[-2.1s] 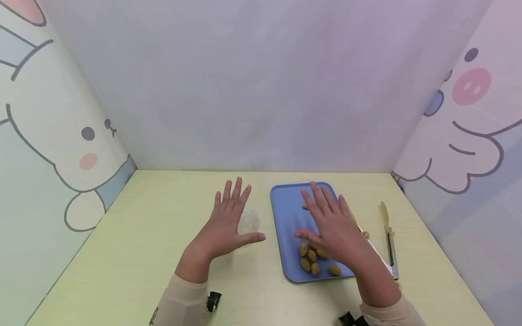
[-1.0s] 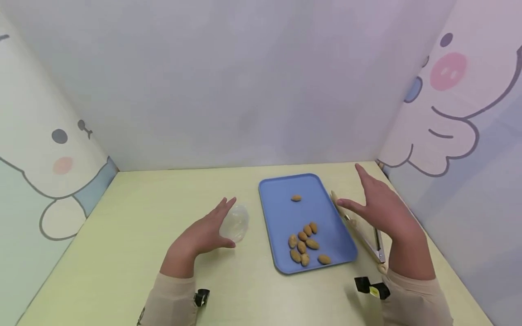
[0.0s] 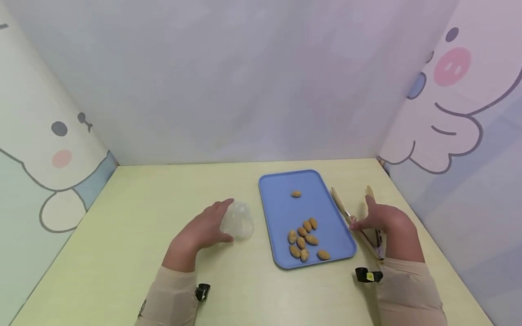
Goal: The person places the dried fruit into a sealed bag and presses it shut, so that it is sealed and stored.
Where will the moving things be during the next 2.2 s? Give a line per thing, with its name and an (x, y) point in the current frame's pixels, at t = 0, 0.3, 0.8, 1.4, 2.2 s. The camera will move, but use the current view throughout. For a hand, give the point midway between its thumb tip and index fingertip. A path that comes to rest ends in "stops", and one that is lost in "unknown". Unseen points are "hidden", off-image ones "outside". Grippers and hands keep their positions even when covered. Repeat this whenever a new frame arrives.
metal tongs with cream tips: (364, 225) (364, 225) (367, 209) (366, 207) (356, 185)
right hand: (364, 213) (367, 216) (371, 204) (369, 204) (363, 176)

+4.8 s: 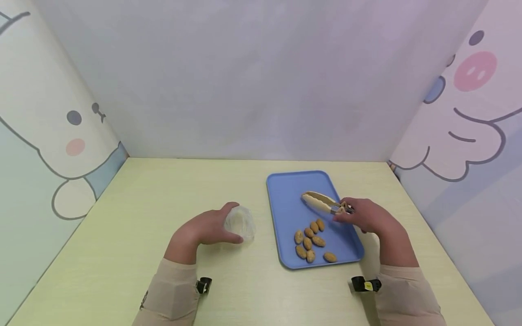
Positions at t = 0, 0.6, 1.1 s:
metal tongs with cream tips: (342, 209) (336, 204) (323, 209)
brown almond: (306, 195) (295, 188) (279, 192)
right hand: (338, 214) (331, 209) (320, 218)

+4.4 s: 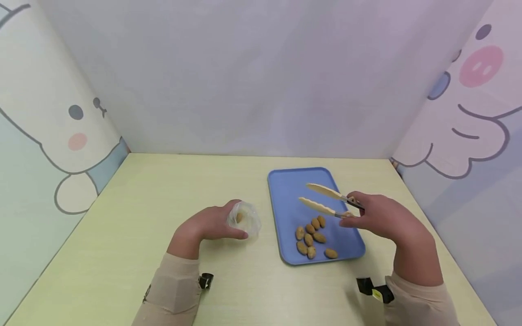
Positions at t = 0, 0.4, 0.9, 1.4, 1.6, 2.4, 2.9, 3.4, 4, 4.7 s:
metal tongs with cream tips: hidden (363, 215) (365, 217) (363, 217) (360, 217) (354, 213) (347, 201) (337, 196) (322, 201) (296, 218)
brown almond: (321, 221) (321, 221) (321, 220) (319, 217) (319, 216) (317, 205) (310, 184) (300, 174) (281, 179) (255, 203)

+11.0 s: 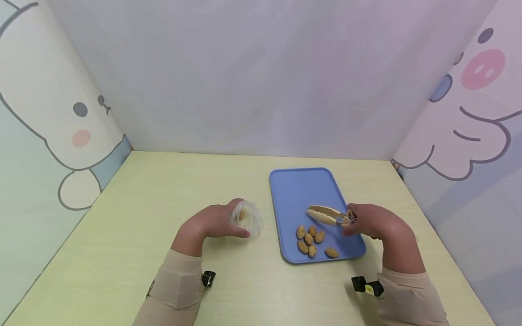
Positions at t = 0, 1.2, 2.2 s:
metal tongs with cream tips: (345, 218) (331, 209) (303, 213)
brown almond: (312, 211) (294, 194) (261, 201)
right hand: (351, 233) (332, 219) (305, 226)

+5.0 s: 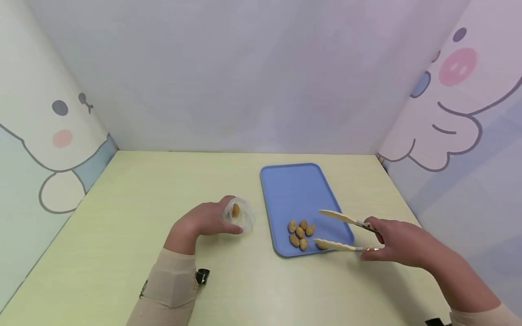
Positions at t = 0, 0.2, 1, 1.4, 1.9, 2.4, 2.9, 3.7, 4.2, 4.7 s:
metal tongs with cream tips: hidden (366, 244) (366, 247) (366, 248) (366, 239) (367, 241) (368, 240) (361, 228) (352, 222) (342, 217)
brown almond: (322, 245) (322, 245) (321, 243) (322, 241) (323, 231) (324, 231) (324, 230) (313, 217) (305, 212) (293, 208)

